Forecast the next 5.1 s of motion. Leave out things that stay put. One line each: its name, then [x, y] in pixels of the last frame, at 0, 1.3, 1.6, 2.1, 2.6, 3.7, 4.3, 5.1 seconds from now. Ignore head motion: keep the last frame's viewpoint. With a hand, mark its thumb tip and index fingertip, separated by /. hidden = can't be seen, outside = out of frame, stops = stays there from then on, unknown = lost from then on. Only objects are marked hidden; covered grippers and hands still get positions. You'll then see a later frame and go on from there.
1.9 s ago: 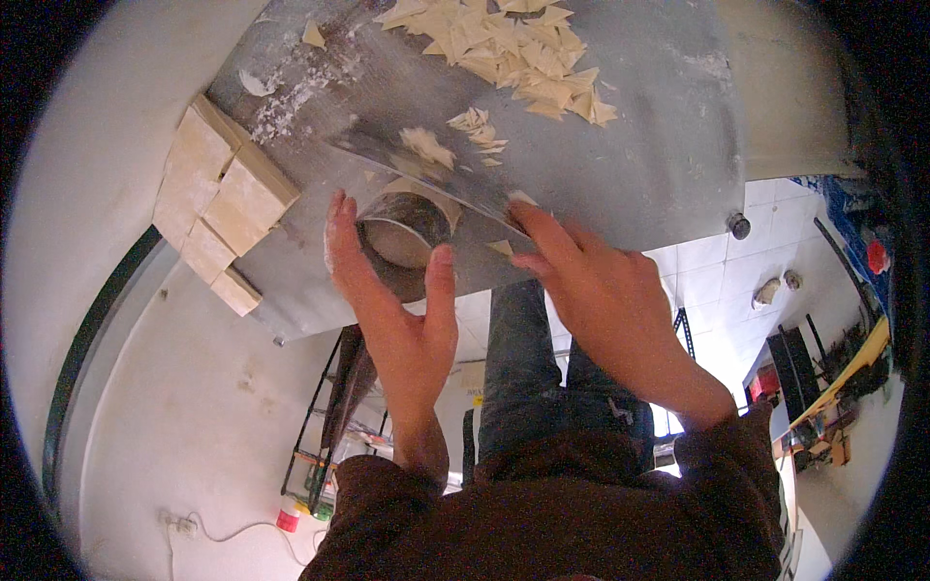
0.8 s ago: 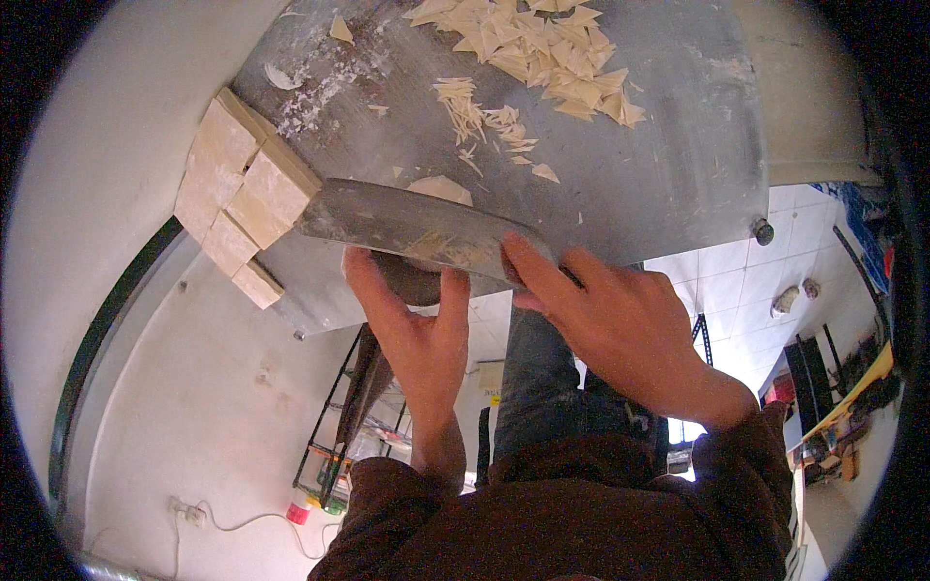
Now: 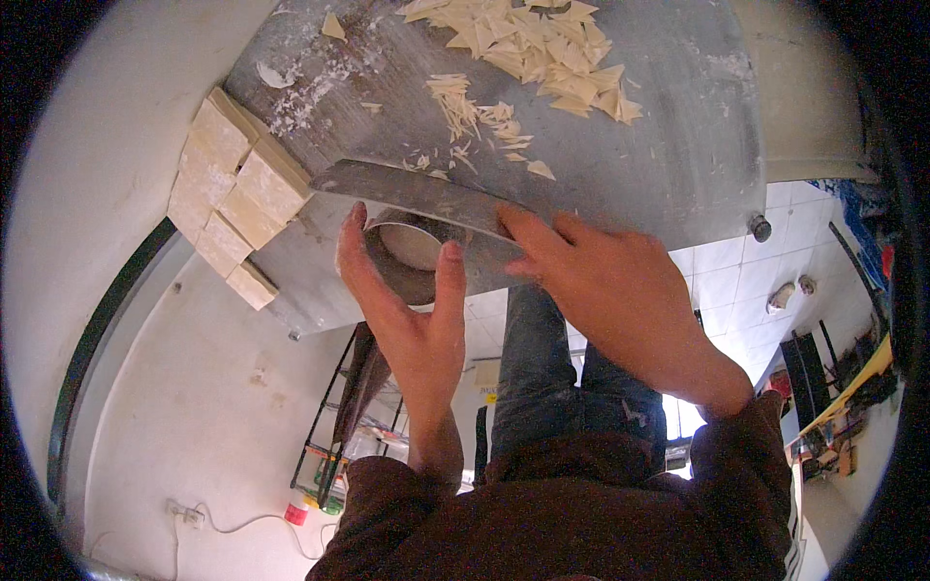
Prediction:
steel cleaver: [414, 193] [397, 200] [418, 209] [424, 185] [435, 200] [411, 218] [463, 197] [431, 252]
metal ring cutter: [410, 254] [414, 259] [416, 259] [415, 247] [406, 261] [408, 272] [416, 266] [412, 296]
round stack of dough wrappers: [429, 221] [429, 221] [429, 221] [429, 221] [431, 217] [431, 246] [440, 217] [440, 212]
left hand: [448, 247]/[359, 213] [451, 250]/[363, 218] [450, 249]/[363, 217] [434, 245]/[363, 212] [333, 291]/[364, 242] [452, 264]/[363, 239] [345, 287]/[361, 242] [448, 284]/[361, 256]
right hand: [516, 265]/[514, 213] [515, 288]/[508, 226] [527, 303]/[521, 236] [530, 274]/[528, 218] [530, 299]/[531, 251] [521, 282]/[515, 230] [546, 294]/[555, 248] [546, 325]/[532, 266]

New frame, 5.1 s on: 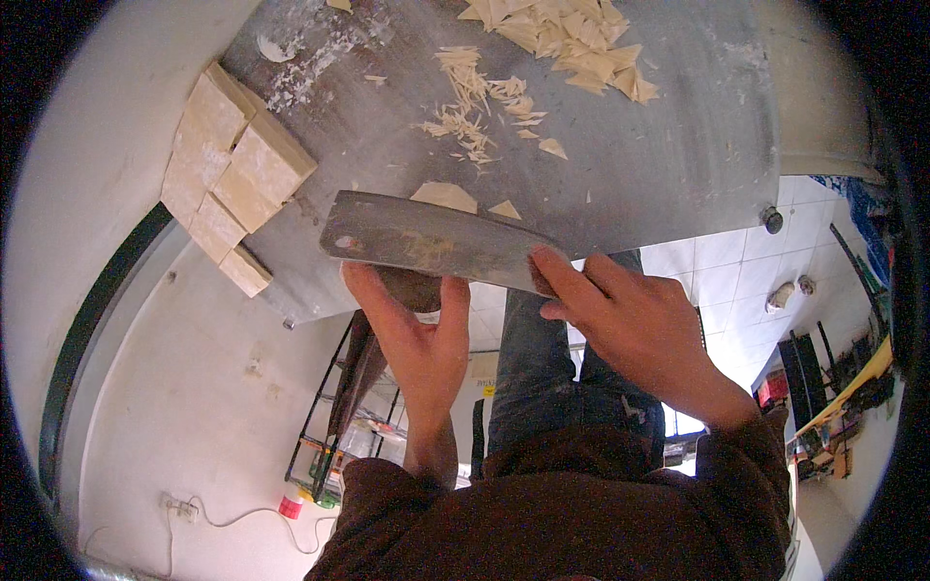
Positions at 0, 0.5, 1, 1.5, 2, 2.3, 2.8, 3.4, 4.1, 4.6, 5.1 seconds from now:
steel cleaver: [433, 240] [436, 224] [409, 197] [469, 191] [414, 244] [395, 236] [391, 202] [394, 193] [464, 202] [403, 217] [404, 223]
metal ring cutter: [411, 286] [413, 270] [415, 264] [413, 257] [400, 288] [401, 286] [405, 266] [403, 263] [401, 259] [392, 277] [394, 279]
left hand: [449, 274]/[358, 243] [454, 262]/[367, 227] [456, 262]/[367, 224] [340, 270]/[360, 217] [430, 278]/[349, 247] [437, 271]/[359, 241] [439, 260]/[363, 226] unknown
right hand: [553, 319]/[540, 257] [551, 315]/[545, 247] [520, 290]/[514, 227] [550, 310]/[559, 252] [543, 329]/[533, 265] [520, 315]/[511, 254] [507, 292]/[508, 233] [512, 283]/[507, 225] [542, 314]/[548, 261] [503, 320]/[506, 263] [496, 317]/[503, 266]

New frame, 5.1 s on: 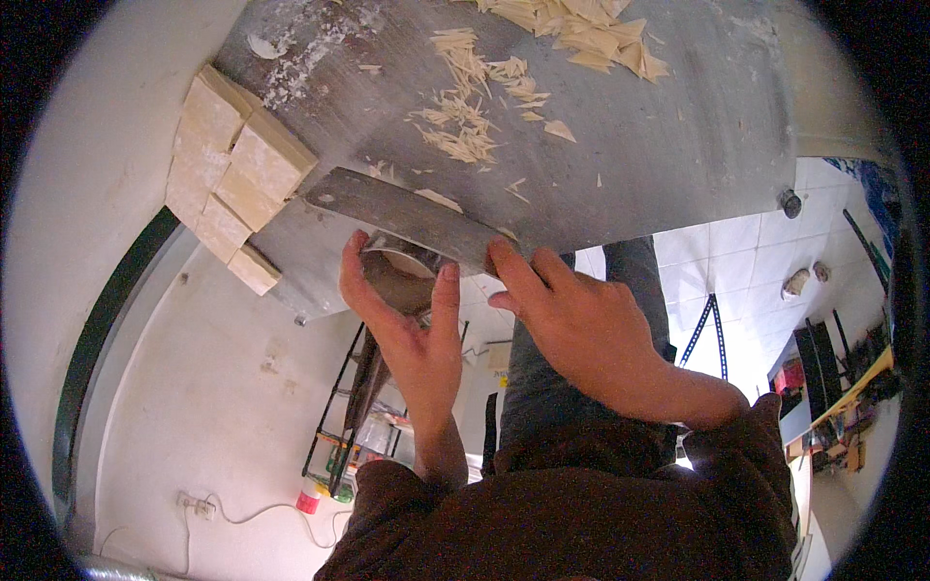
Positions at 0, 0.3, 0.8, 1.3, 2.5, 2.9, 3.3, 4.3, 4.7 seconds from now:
steel cleaver: [407, 215] [405, 208] [458, 96] [481, 74] [471, 77] stops
metal ring cutter: [400, 273] [404, 269] [405, 264] [423, 248] [742, 81] [736, 60] stops
round stack of dough wrappers: [434, 202] [431, 207] [426, 216] [433, 199] [441, 217] [441, 217] [500, 258] [530, 330] hidden
pile of thin dough trimmings: [472, 99] [472, 99] [503, 76] hidden hidden hidden hidden hidden hidden
left hand: [447, 269]/[358, 237] [449, 267]/[359, 236] [339, 280]/[347, 228] [307, 280]/[356, 196] [454, 270]/[417, 246] [446, 294]/[441, 293] [499, 273]/[494, 240] [510, 439]/[444, 343] [345, 329]/[333, 299]
right hand: [506, 309]/[513, 255] [504, 302]/[512, 250] [551, 215]/[568, 169] [594, 165]/[619, 111] [692, 101]/[749, 6] [506, 212]/[467, 133] [511, 256]/[490, 210] [689, 379]/[435, 251] unknown

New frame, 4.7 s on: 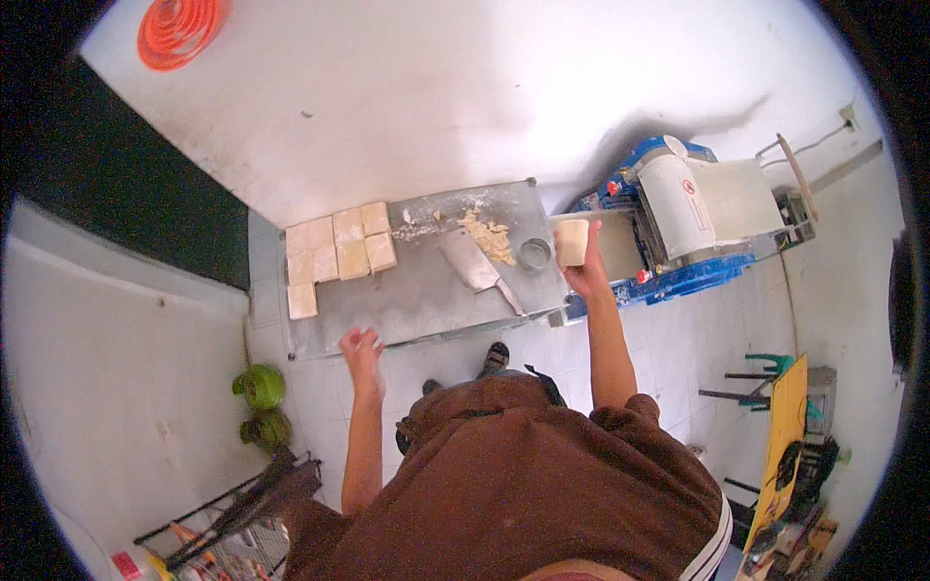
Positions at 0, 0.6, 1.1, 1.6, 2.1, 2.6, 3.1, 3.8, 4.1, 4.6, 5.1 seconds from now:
round stack of dough wrappers: [571, 241] [570, 244] [493, 259] [496, 280] [503, 284] [482, 259] [505, 275] [601, 245] [605, 243] [602, 248] [615, 224]
left hand: [370, 330]/[358, 327] [411, 300]/[420, 300] [456, 241]/[499, 243] [500, 284]/[496, 268] [498, 287]/[489, 278] [461, 247]/[482, 242] [513, 278]/[499, 257] [352, 385]/[345, 387] [359, 444]/[354, 452] [370, 443]/[360, 449] [373, 424]/[359, 430]
right hand: [594, 222]/[560, 226] [564, 223]/[577, 223] [498, 305]/[500, 248] [493, 312]/[501, 237] [511, 278]/[501, 270] [509, 290]/[496, 259] [514, 267]/[498, 263] [608, 243]/[604, 242] [613, 239]/[611, 247] [600, 246]/[611, 255] [590, 207]/[592, 200]

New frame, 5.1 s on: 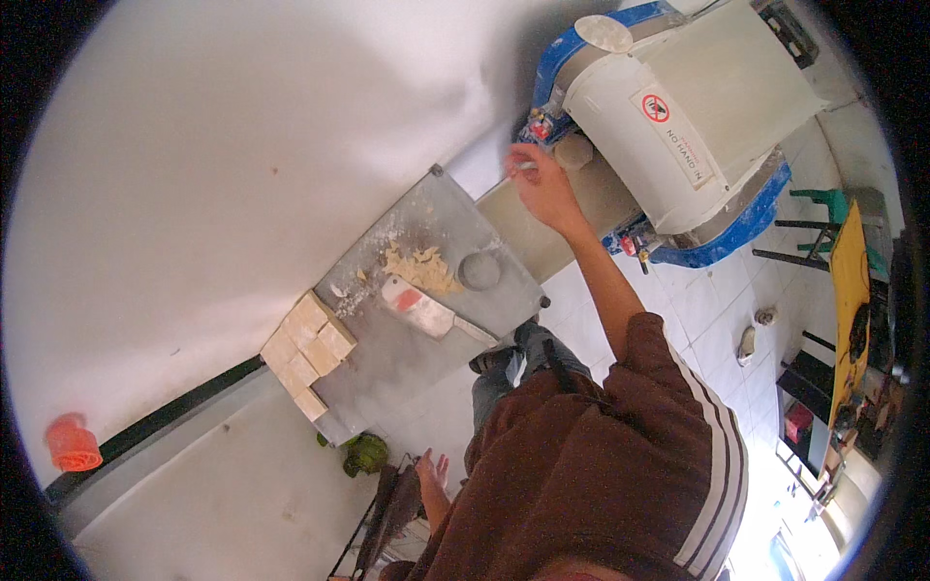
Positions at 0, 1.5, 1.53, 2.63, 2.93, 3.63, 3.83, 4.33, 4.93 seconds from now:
single round dough wrapper: [522, 164] [461, 324] [462, 323] [570, 144] [571, 146] hidden hidden hidden hidden
left hand: [427, 450]/[422, 453] [443, 323]/[442, 312] [444, 323]/[444, 313] [444, 452]/[441, 449] [435, 445]/[428, 446] [426, 434]/[421, 434] [407, 421]/[406, 419] [357, 422]/[359, 416] [361, 411]/[364, 407]
right hand: [524, 164]/[525, 148] [474, 315]/[470, 301] [476, 314]/[472, 300] [577, 148]/[591, 152] [571, 148]/[585, 159] [527, 209]/[536, 191] [444, 280]/[438, 257] [458, 281]/[454, 254] [357, 311]/[353, 291]

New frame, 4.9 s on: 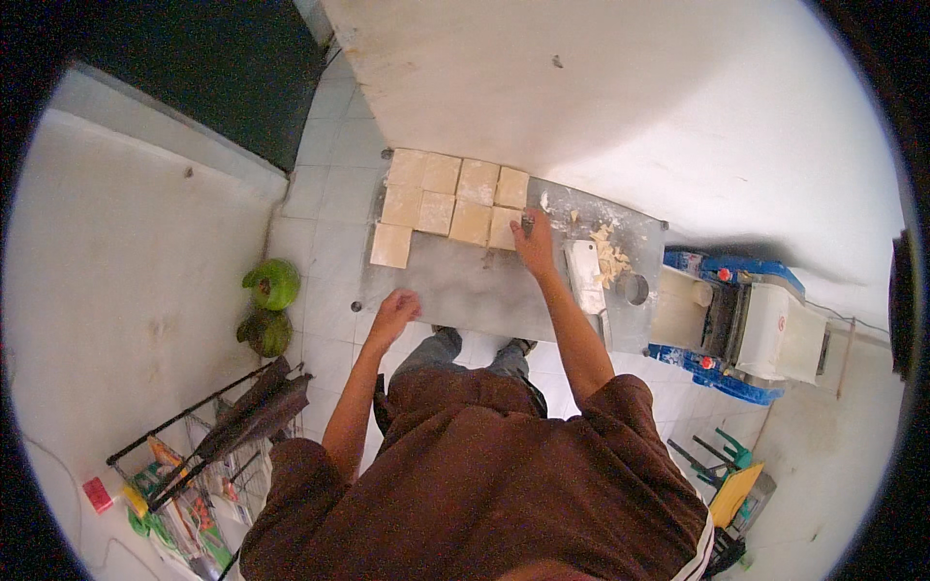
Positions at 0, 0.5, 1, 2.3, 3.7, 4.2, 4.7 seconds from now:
steel cleaver: [586, 276] [586, 276] [586, 276] [600, 262] [587, 261] [633, 259] [674, 310]
square stack of dough sheets: [389, 245] [394, 245] [427, 272] [561, 298] [553, 293] [567, 286] [567, 286]
pile of thin dough trimmings: hidden hidden hidden [572, 276] [614, 251] [628, 257] [630, 258]
left hand: [413, 300]/[416, 299] [387, 236]/[369, 224] [418, 279]/[408, 256] [543, 316]/[542, 269] [535, 312]/[530, 263] [548, 310]/[548, 259] [624, 298]/[642, 281]
right hand: [514, 226]/[527, 210] [458, 250]/[457, 236] [440, 283]/[447, 273] [602, 305]/[611, 299] [592, 304]/[597, 296] [625, 308]/[630, 304] [656, 344]/[654, 344]

